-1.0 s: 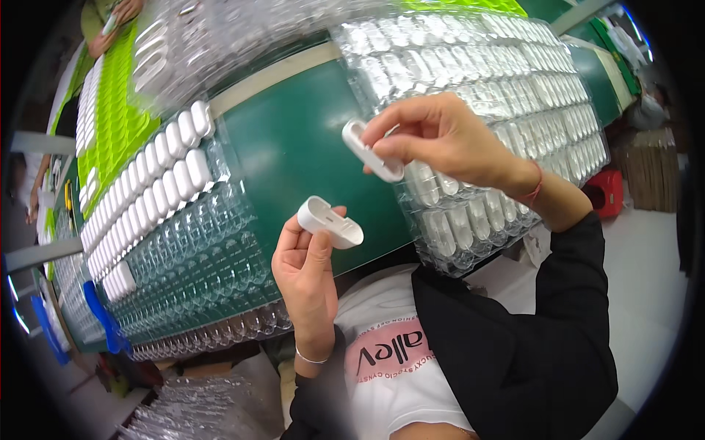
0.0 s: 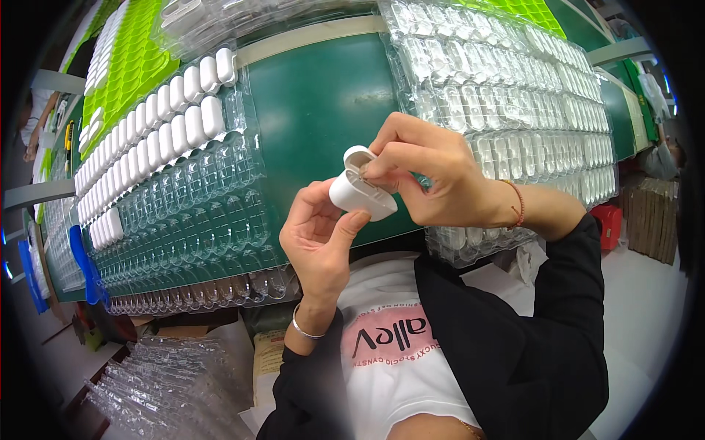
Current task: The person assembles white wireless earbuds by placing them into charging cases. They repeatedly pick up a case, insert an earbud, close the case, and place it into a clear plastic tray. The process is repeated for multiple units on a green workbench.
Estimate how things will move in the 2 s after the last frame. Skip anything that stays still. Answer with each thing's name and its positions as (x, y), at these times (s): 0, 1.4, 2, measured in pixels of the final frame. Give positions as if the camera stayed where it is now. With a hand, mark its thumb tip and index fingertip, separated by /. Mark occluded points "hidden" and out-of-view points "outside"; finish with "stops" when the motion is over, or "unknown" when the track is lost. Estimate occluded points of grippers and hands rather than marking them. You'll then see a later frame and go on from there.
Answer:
white charging case shell: (359, 198) (336, 181) outside
white case insert with lid: (363, 168) (341, 155) outside
left hand: (363, 210)/(342, 181) (348, 194)/(327, 172) (380, 205)/(370, 183)
right hand: (387, 172)/(377, 174) (369, 197)/(359, 182) outside

